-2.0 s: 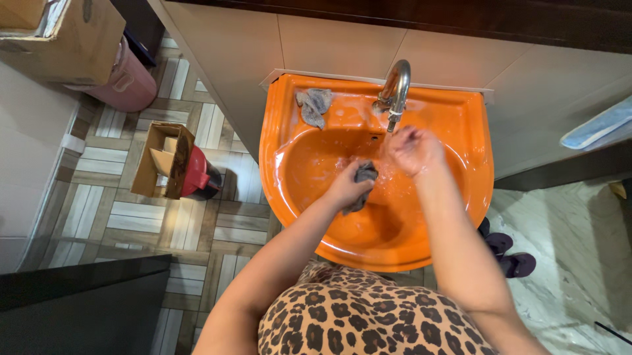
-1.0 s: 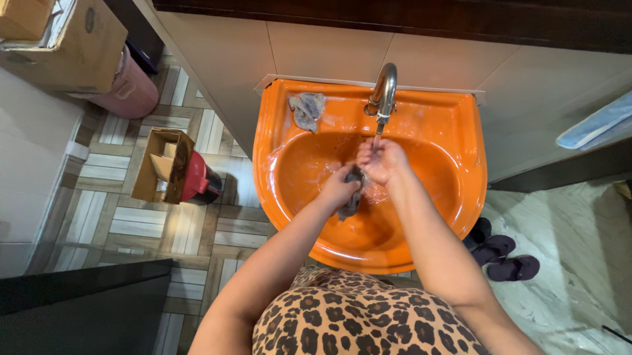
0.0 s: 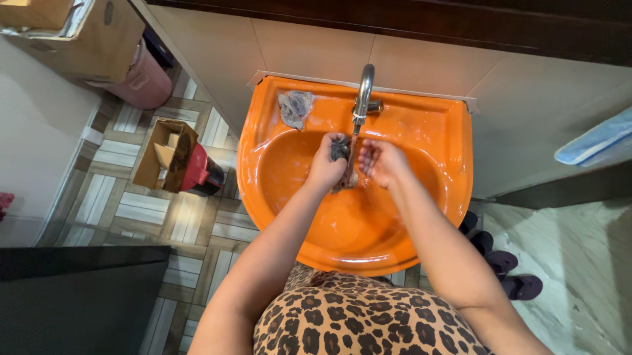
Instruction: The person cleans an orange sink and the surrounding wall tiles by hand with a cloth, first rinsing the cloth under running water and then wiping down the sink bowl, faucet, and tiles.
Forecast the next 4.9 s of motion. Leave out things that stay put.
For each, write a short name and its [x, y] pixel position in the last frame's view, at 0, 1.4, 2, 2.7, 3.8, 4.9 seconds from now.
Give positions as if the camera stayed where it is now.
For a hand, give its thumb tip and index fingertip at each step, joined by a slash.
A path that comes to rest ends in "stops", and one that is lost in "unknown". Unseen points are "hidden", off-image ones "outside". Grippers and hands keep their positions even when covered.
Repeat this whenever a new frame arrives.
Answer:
dark grey cleaning cloth: [343, 158] [400, 68] [407, 68] [331, 180] [345, 178] [375, 85]
left hand: [342, 161]/[344, 139] [350, 159]/[355, 154] [355, 148]/[360, 131] [342, 182]/[339, 179] [356, 186]/[351, 184] [385, 116]/[371, 106]
right hand: [374, 142]/[364, 143] [386, 60]/[390, 55] [400, 55]/[405, 58] [339, 140]/[334, 147] [385, 118]/[380, 102] [380, 77]/[381, 64]

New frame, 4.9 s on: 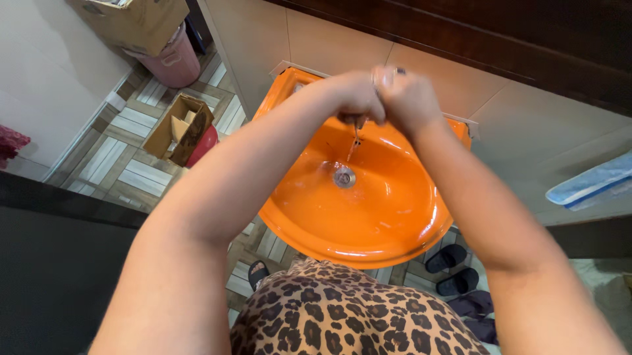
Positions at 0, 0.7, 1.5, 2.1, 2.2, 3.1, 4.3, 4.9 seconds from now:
dark grey cleaning cloth: [373, 99] [387, 97] [338, 177] [332, 189] [333, 203] [330, 198] [338, 196] [369, 186]
left hand: [378, 122]/[369, 114] [373, 99]/[379, 77] [339, 173]/[345, 174] [328, 196]/[324, 181] [332, 204]/[328, 184] [330, 190]/[341, 197] [331, 207]/[329, 200] [343, 181]/[342, 190]
right hand: [377, 93]/[379, 84] [372, 115]/[378, 94] [354, 189]/[348, 180] [340, 204]/[341, 196] [339, 212]/[336, 192] [336, 221]/[337, 200] [343, 200]/[346, 196] [387, 189]/[395, 179]

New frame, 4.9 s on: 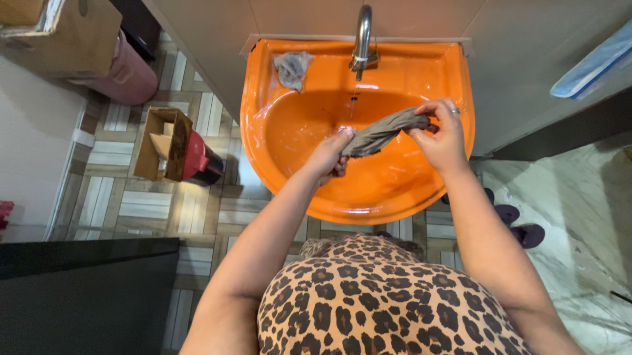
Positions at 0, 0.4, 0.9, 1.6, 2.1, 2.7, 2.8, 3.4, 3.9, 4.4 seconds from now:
dark grey cleaning cloth: [383, 132] [397, 129] [434, 110] [428, 10] [383, 35] [387, 27] [372, 37] [430, 74] [384, 81] [412, 80]
left hand: [349, 132]/[350, 145] [399, 149]/[388, 137] [385, 117]/[373, 119] [359, 178]/[353, 176] [353, 180]/[350, 178] stops
right hand: [409, 131]/[418, 115] [429, 112]/[398, 119] [453, 73]/[432, 83] [417, 45]/[422, 23] [396, 60]/[382, 50] [395, 56]/[368, 31] [386, 67]/[363, 42] [441, 73]/[426, 66] [380, 88]/[385, 70] [414, 99]/[416, 69]

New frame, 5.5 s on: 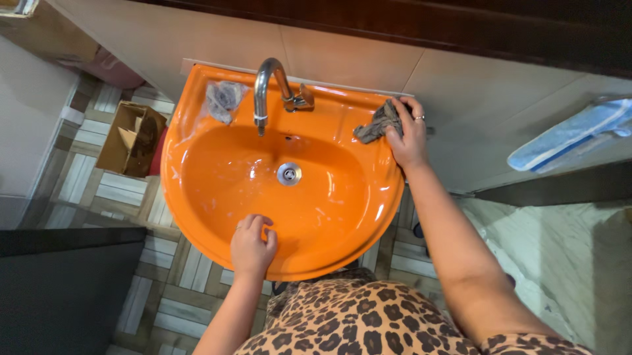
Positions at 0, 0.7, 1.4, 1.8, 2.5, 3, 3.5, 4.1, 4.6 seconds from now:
dark grey cleaning cloth: [380, 122] [421, 98] [430, 128] [389, 83] [462, 99] [430, 142] [399, 104] [549, 68] outside
left hand: [268, 230]/[268, 225] [269, 226]/[268, 219] [268, 227]/[267, 221] [269, 227]/[267, 222] [265, 228]/[265, 223] [265, 230]/[263, 224] [347, 200]/[351, 192] [340, 196]/[344, 183] [312, 209]/[309, 195]
right hand: [391, 127]/[394, 101] [430, 104]/[424, 105] [442, 119]/[445, 117] [377, 82]/[384, 68] [469, 96]/[473, 90] [435, 148]/[429, 139] [409, 115]/[410, 104] [559, 71]/[613, 60] outside

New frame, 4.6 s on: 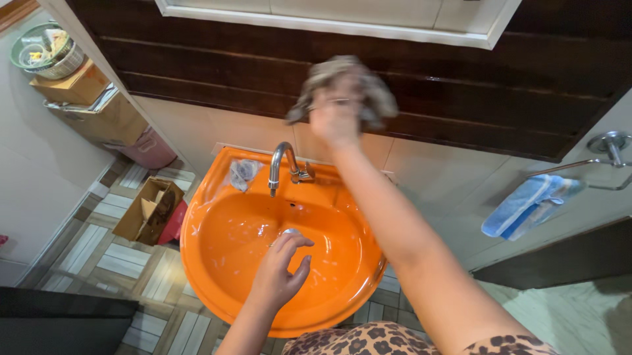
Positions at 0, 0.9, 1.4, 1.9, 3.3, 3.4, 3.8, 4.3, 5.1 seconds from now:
dark grey cleaning cloth: [342, 89] [384, 77] [179, 57] [296, 55] [478, 64] [478, 85] [378, 89] [169, 90] [176, 168]
left hand: [309, 258]/[307, 244] [231, 254]/[230, 239] [119, 238]/[120, 225] [136, 230]/[137, 217] [259, 260]/[260, 245] [251, 261]/[252, 247] [198, 248]/[199, 232] [116, 230]/[120, 217] [167, 191]/[179, 180]
right hand: [320, 99]/[322, 78] [348, 77]/[391, 58] [160, 78]/[156, 44] [287, 58]/[287, 32] [476, 84]/[498, 66] [483, 89]/[519, 80] [360, 75]/[391, 88] [157, 99]/[149, 84] [187, 187]/[188, 170]

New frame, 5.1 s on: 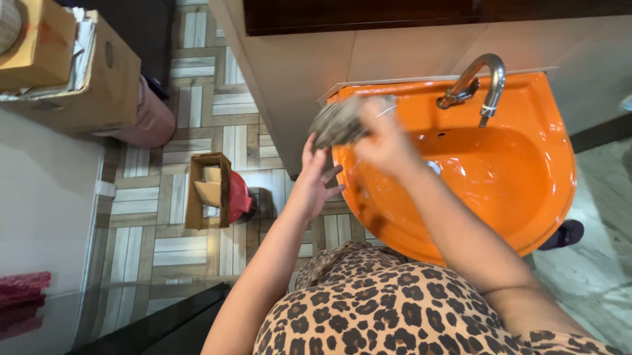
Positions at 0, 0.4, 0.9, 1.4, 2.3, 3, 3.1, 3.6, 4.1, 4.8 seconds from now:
dark grey cleaning cloth: [338, 122] [323, 171] [385, 177] [448, 184] [493, 90] [441, 167] [459, 131] [451, 95] [443, 105] [428, 86]
small light grey scrub rag: [385, 104] [373, 108] [440, 186] [442, 186] [444, 187] [444, 187] [444, 187] [444, 187] [444, 187] hidden
left hand: [323, 155]/[317, 139] [319, 168]/[320, 164] [388, 174]/[366, 166] [440, 202]/[412, 183] [400, 215]/[386, 191] [447, 212]/[432, 189] [442, 217]/[427, 194] [426, 225]/[407, 205] [426, 222]/[409, 201] [384, 189]/[375, 172]
right hand: [362, 142]/[358, 120] [378, 128]/[372, 112] [428, 195]/[428, 172] [453, 173]/[441, 165] [487, 104]/[493, 91] [452, 160]/[446, 145] [469, 126]/[470, 115] [445, 100]/[452, 78] [427, 117]/[442, 99] [406, 81]/[416, 67]

